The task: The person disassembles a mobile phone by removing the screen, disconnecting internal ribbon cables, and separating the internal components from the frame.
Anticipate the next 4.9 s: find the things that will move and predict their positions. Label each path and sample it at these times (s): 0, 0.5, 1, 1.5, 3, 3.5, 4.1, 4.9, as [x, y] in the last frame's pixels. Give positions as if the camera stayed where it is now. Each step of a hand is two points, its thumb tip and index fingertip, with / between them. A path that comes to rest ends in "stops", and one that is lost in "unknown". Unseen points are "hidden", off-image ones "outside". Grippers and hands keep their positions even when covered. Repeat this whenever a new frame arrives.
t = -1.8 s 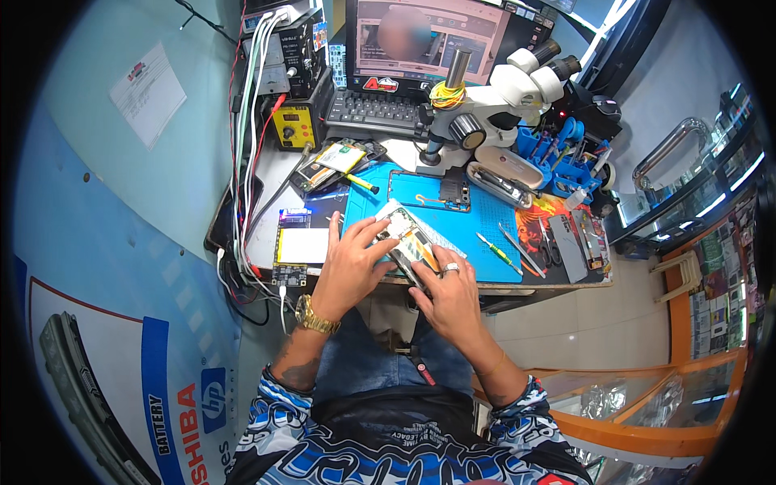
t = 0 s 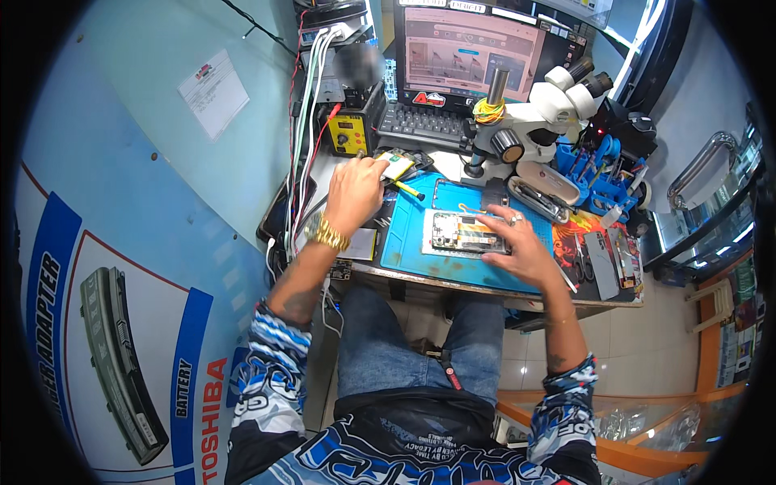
silver battery with yellow edges: [395, 166] [399, 163] [376, 131] [453, 269] [495, 232] stops
left hand: [387, 185]/[386, 168] [393, 178]/[386, 161] [363, 132]/[366, 124] [441, 284]/[435, 264] [451, 350]/[449, 357] [430, 316]/[429, 318] stops
right hand: [489, 262]/[481, 220] [459, 337]/[459, 310] [460, 339]/[458, 314] [461, 282]/[461, 265] [449, 402]/[452, 404] [550, 480]/outside [561, 429]/[582, 449] outside

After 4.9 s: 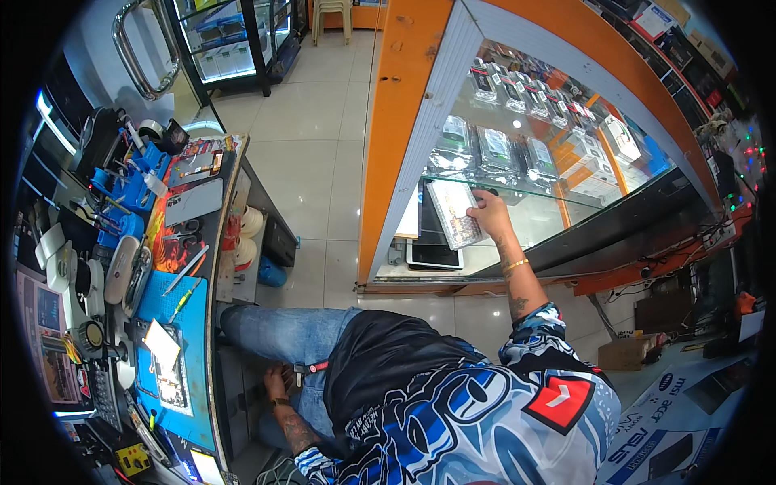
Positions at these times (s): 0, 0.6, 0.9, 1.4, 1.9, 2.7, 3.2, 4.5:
bubble wrap pouch: [456, 213] [462, 223] [437, 311] [363, 368] [374, 353] hidden hidden hidden
replacement phone screen with flex cable: [456, 213] [464, 222] [445, 304] [385, 351] [357, 348] [309, 361] [276, 398] [180, 364]
left hand: [277, 362]/[280, 362] [258, 360]/[257, 356] [343, 344]/[347, 332] [336, 365]/[339, 353] [315, 356]/[322, 360] [284, 388]/[283, 387] [240, 413]/[237, 402] [158, 431]/[141, 430]
right hand: [464, 212]/[473, 193] [462, 228]/[459, 218] [463, 309]/[449, 296] [385, 350]/[370, 339] [417, 340]/[398, 326] [451, 236]/[451, 223] [314, 381]/[290, 394] [181, 345]/[182, 366]

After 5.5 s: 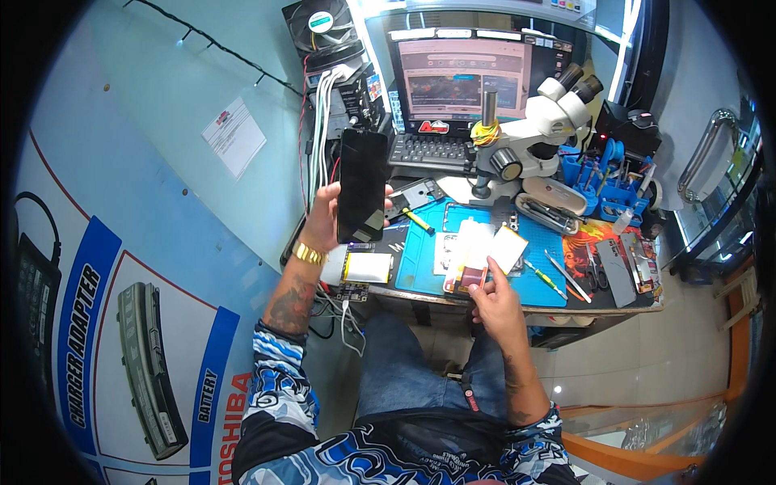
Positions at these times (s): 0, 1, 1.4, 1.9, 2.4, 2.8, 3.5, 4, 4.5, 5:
opened phone with black screen and exposed circuitry: [363, 186] [485, 379] [475, 391] [461, 389] [453, 405] [479, 378] [448, 372] [443, 380] stops
left hand: [336, 182]/[382, 177] [461, 385]/[471, 368] [455, 392]/[468, 376] [447, 381]/[456, 370] [442, 393]/[448, 386] [457, 386]/[469, 381] [453, 364]/[443, 337] [437, 371]/[436, 343] [433, 373]/[436, 342] [440, 375]/[430, 342]
right hand: [476, 288]/[494, 259] [510, 380]/[503, 369] [486, 383]/[487, 368] [475, 386]/[474, 378] [466, 403]/[465, 394] [478, 382]/[477, 372] [450, 391]/[452, 388] [460, 388]/[460, 382] [440, 396]/[442, 394] [443, 390]/[443, 390]

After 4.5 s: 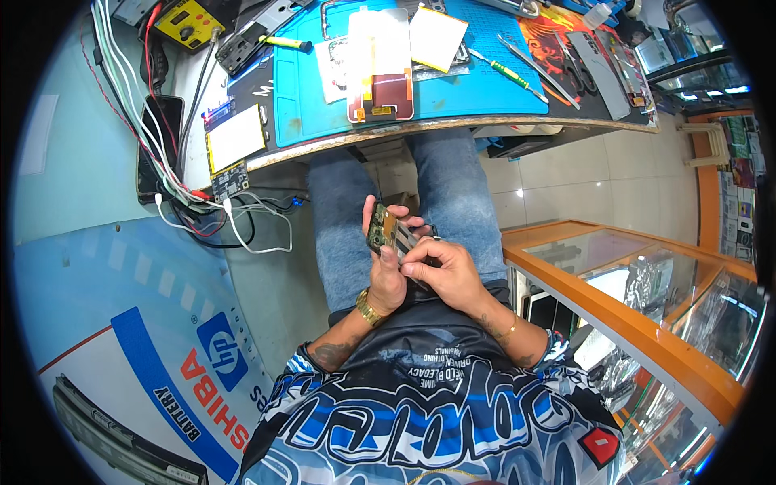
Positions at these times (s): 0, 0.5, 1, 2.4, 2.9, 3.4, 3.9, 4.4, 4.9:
opened phone with black screen and exposed circuitry: [396, 245] [397, 243] [392, 246] [409, 232] [412, 230] [410, 237] [402, 240] stops
left hand: [381, 249]/[371, 197] [391, 248]/[363, 201] [389, 250]/[365, 197] [425, 227]/[418, 215] [428, 224]/[417, 212] [426, 231]/[403, 210] [410, 246]/[406, 205] [409, 250]/[400, 204] [405, 254]/[407, 209]
right hand: [404, 269]/[405, 264] [405, 258]/[405, 257] [409, 255]/[410, 251] [420, 243]/[416, 240] [423, 240]/[420, 239] [423, 243]/[422, 246] [423, 247]/[423, 244] [415, 257]/[418, 248] [421, 253]/[423, 249]

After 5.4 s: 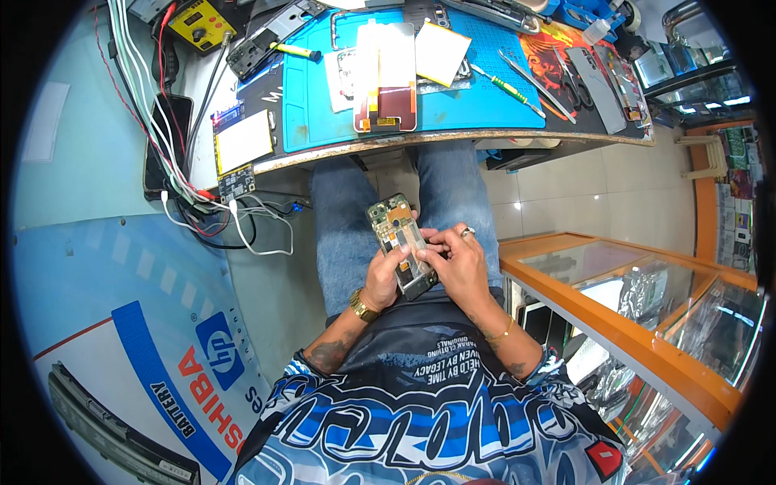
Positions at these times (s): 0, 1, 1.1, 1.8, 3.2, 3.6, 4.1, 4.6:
opened phone with black screen and exposed circuitry: [403, 246] [416, 249] [416, 249] [421, 251] [425, 262] [425, 255] [407, 238] [402, 239]
left hand: [403, 247]/[415, 216] [392, 238]/[434, 220] [393, 238]/[434, 220] [398, 237]/[438, 227] [409, 243]/[450, 253] [400, 240]/[443, 244] [377, 218]/[428, 227] [376, 218]/[426, 228]
right hand: [423, 251]/[431, 242] [423, 236]/[427, 192] [423, 236]/[427, 192] [425, 242]/[425, 202] [432, 249]/[421, 201] [429, 248]/[429, 228] [428, 278]/[428, 271] [414, 304]/[405, 259]

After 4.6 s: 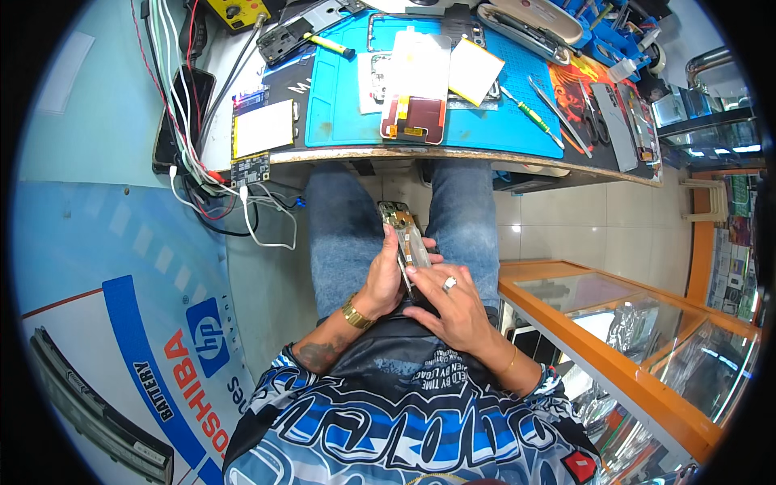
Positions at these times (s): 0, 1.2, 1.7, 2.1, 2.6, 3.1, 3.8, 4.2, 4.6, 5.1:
opened phone with black screen and exposed circuitry: [407, 249] [417, 272] [409, 271] [407, 269] [405, 268] [405, 267] [414, 272] [407, 271] [415, 266] [416, 265]
green-handled pry tool: [532, 116] [532, 116] [532, 116] [532, 116] [532, 116] [532, 116] [532, 116] [555, 125] [492, 262] [469, 280]
left hand: [383, 224]/[430, 241] [410, 295]/[423, 251] [411, 296]/[413, 258] [413, 294]/[412, 254] [415, 295]/[410, 260] [415, 294]/[409, 259] [420, 288]/[410, 258] [422, 291]/[411, 265] [427, 284]/[418, 257] [423, 287]/[420, 257]
right hand: [412, 314]/[409, 269] [434, 285]/[434, 234] [425, 294]/[423, 236] [430, 292]/[421, 235] [427, 295]/[413, 238] [429, 289]/[410, 237] [553, 131]/[560, 115] [563, 136]/[567, 130] [477, 270]/[484, 254] [454, 281]/[459, 271]

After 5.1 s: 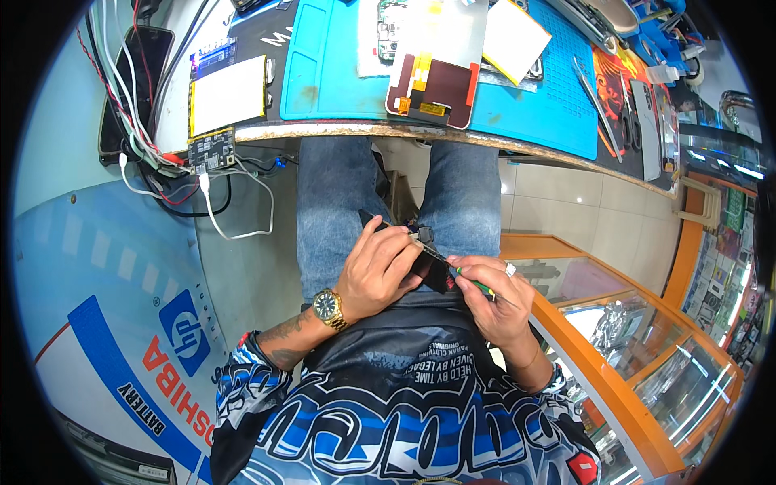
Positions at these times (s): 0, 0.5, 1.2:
green-handled pry tool: [474, 284] [485, 248] [459, 219]
right hand: [455, 280]/[464, 271] [467, 247]/[464, 244] [438, 228]/[436, 221]

